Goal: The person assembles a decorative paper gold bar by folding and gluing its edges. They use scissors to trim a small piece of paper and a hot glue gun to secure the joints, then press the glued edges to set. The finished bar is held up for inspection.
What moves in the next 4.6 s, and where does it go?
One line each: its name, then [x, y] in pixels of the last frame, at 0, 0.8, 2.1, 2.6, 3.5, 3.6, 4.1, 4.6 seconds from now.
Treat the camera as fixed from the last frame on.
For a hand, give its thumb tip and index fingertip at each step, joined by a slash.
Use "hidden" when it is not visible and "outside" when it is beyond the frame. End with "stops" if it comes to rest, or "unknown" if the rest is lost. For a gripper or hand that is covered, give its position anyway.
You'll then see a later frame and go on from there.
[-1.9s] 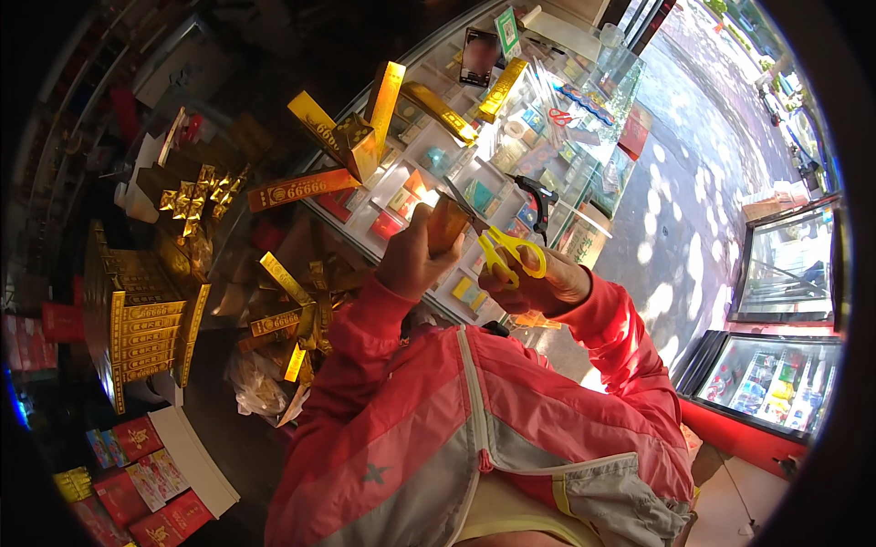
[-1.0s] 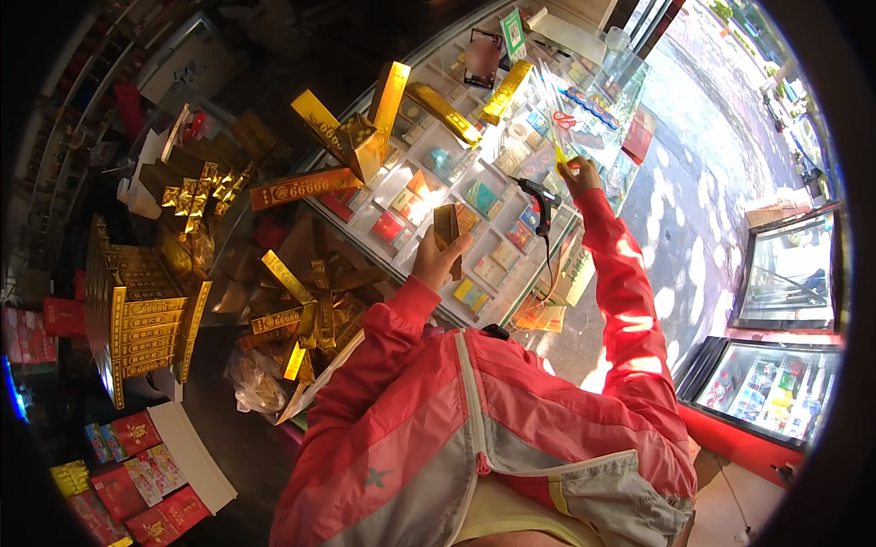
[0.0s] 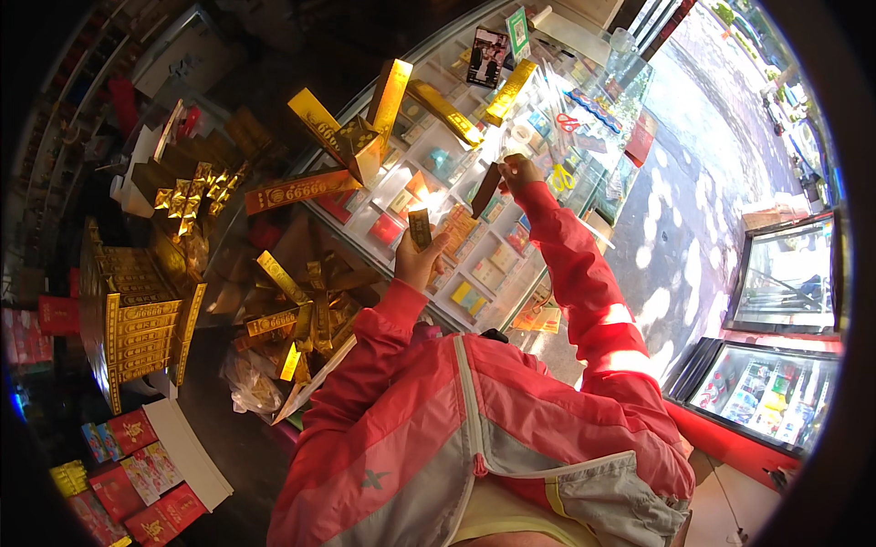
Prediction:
gold paper bar assembly: [360, 148] [362, 144] [379, 183] [388, 189] [378, 201] [377, 201] [367, 179] [384, 190]
small folded gold paper piece: [420, 228] [452, 224] [395, 187] [393, 195] [385, 198] [385, 198] [453, 179] [507, 214]
left hand: [445, 234]/[435, 230] [384, 171]/[353, 148] [285, 195]/[307, 169] [283, 219]/[303, 178] [288, 236]/[297, 182] [288, 235]/[299, 181] [341, 192]/[318, 168] [408, 206]/[397, 196]
right hand: [498, 163]/[500, 165] [468, 205]/[471, 206] [416, 181]/[435, 189] [416, 182]/[443, 168] [388, 205]/[435, 156] [386, 206]/[436, 154] [458, 178]/[446, 159] [514, 208]/[502, 203]

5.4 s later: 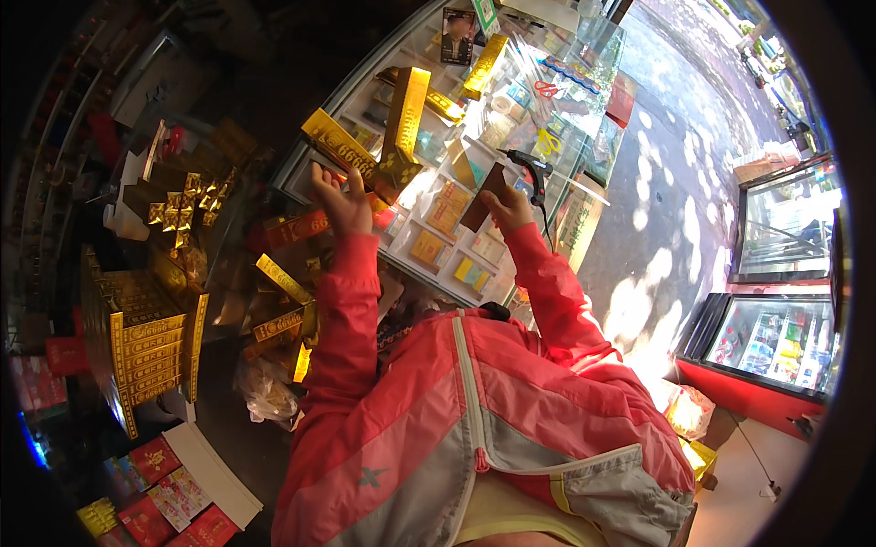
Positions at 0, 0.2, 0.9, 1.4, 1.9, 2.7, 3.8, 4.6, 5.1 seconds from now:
gold paper bar assembly: [390, 171] [392, 164] [359, 152] [379, 185] [362, 173] [368, 154] [374, 171] [398, 170] [404, 188]
small folded gold paper piece: [483, 198] [479, 208] [473, 227] [464, 221] [464, 221] [478, 227] [497, 213] [403, 154] [416, 187]
left hand: [353, 169]/[318, 160] [351, 144]/[320, 153] [298, 162]/[308, 145] [355, 158]/[342, 152] [333, 156]/[332, 147] [316, 189]/[328, 174] [313, 201]/[331, 176] [327, 186]/[353, 163] [341, 181]/[379, 161]
right hand: [481, 192]/[484, 195] [473, 206]/[484, 204] [543, 175]/[548, 175] [465, 239]/[484, 221] [467, 235]/[481, 220] [540, 178]/[560, 173] [485, 209]/[496, 203] [429, 195]/[433, 176] [435, 210]/[403, 161]

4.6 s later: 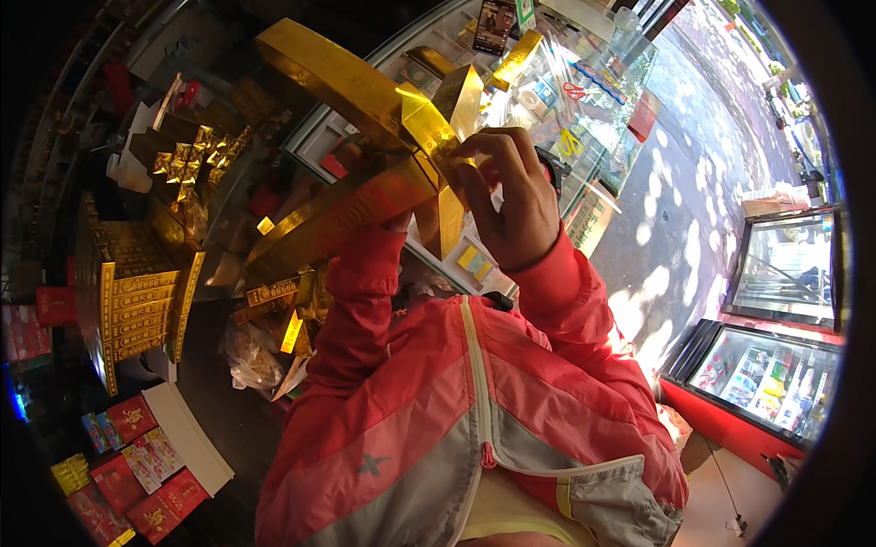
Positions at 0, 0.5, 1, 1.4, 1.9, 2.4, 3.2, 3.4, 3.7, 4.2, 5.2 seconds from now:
gold paper bar assembly: [418, 148] [427, 165] [437, 163] [439, 164] [433, 176] [418, 151] [406, 153] stops
small folded gold paper piece: [431, 130] [441, 165] [455, 163] [457, 165] [444, 177] [422, 144] [410, 151] stops
left hand: [342, 155]/[374, 135] [360, 150]/[402, 135] [374, 150]/[417, 143] [377, 152]/[421, 145] [377, 161]/[424, 144] [408, 151]/[442, 142] [367, 210]/[400, 220] [350, 190]/[362, 188] [400, 141]/[395, 132] [410, 157]/[400, 134] [413, 173]/[397, 128]
right hand: [456, 174]/[464, 155] [460, 190]/[437, 134] [466, 201]/[450, 133] [468, 205]/[453, 137] [445, 214]/[433, 139] [426, 177]/[410, 109] [414, 177]/[399, 119] stops

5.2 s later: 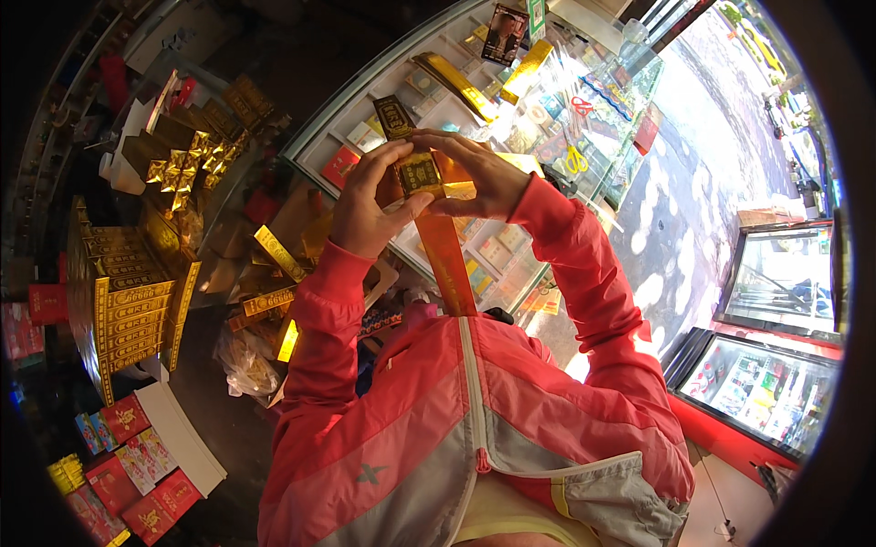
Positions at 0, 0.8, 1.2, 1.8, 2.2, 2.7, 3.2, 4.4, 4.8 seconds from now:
left hand: [423, 194]/[408, 147] [420, 190]/[399, 147] [416, 183]/[395, 143] [416, 189]/[396, 144] [413, 184]/[394, 143] [420, 194]/[396, 139] [409, 178]/[396, 139] [419, 189]/[401, 143] [412, 179]/[403, 143]

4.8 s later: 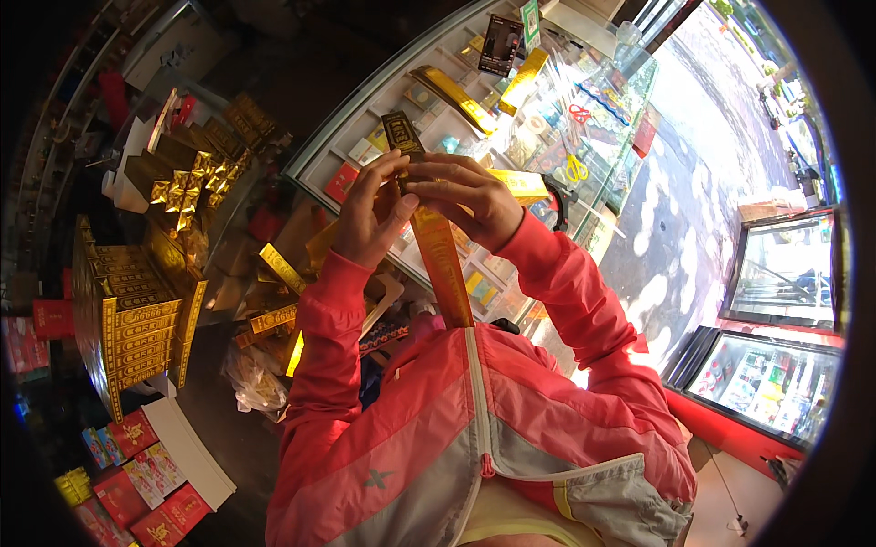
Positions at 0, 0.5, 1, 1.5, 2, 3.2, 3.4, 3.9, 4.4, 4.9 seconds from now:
black hot glue gun: [557, 194] [557, 194] [557, 194] [557, 194] [563, 194] [479, 187] [457, 179] [434, 165] stops
left hand: [415, 197]/[404, 161] [409, 193]/[408, 163] [408, 222]/[415, 186] [415, 222]/[414, 183] [415, 213]/[416, 176] [383, 173]/[388, 158] [384, 171]/[388, 156] [390, 173]/[392, 154] stops
right hand: [431, 206]/[411, 186] [434, 208]/[422, 190] [453, 199]/[427, 180] [574, 207]/[586, 201] [560, 211]/[572, 211] [478, 221]/[482, 184] [468, 213]/[474, 169] [470, 199]/[469, 151] [482, 188]/[486, 147] [488, 194]/[486, 148]

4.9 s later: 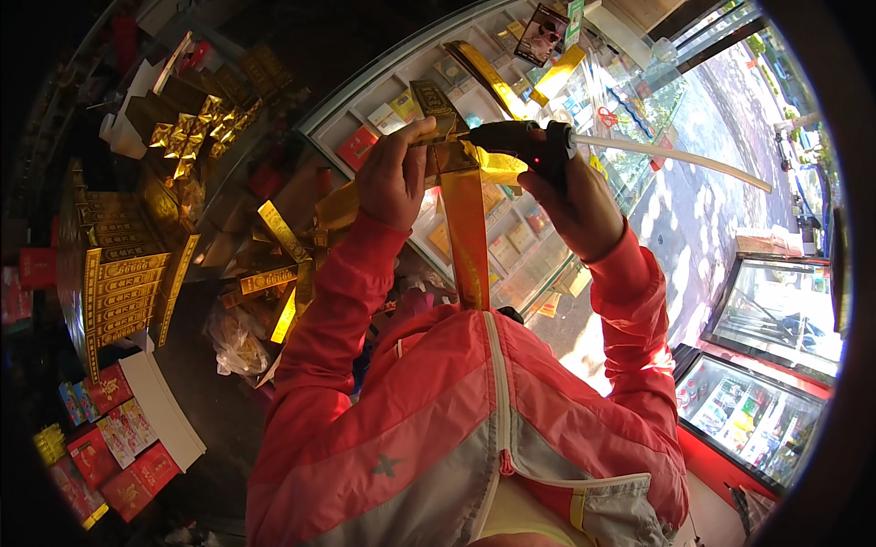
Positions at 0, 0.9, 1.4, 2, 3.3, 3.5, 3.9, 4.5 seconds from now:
black hot glue gun: [527, 142] [535, 148] [542, 159] [540, 175] [547, 180] [549, 185] [623, 160] hidden
right hand: [524, 182]/[529, 136] [530, 187]/[536, 138] [533, 199]/[539, 153] [533, 217]/[540, 163] [536, 219]/[548, 170] [537, 222]/[550, 176] [614, 177]/[600, 182] [543, 176]/[554, 140]

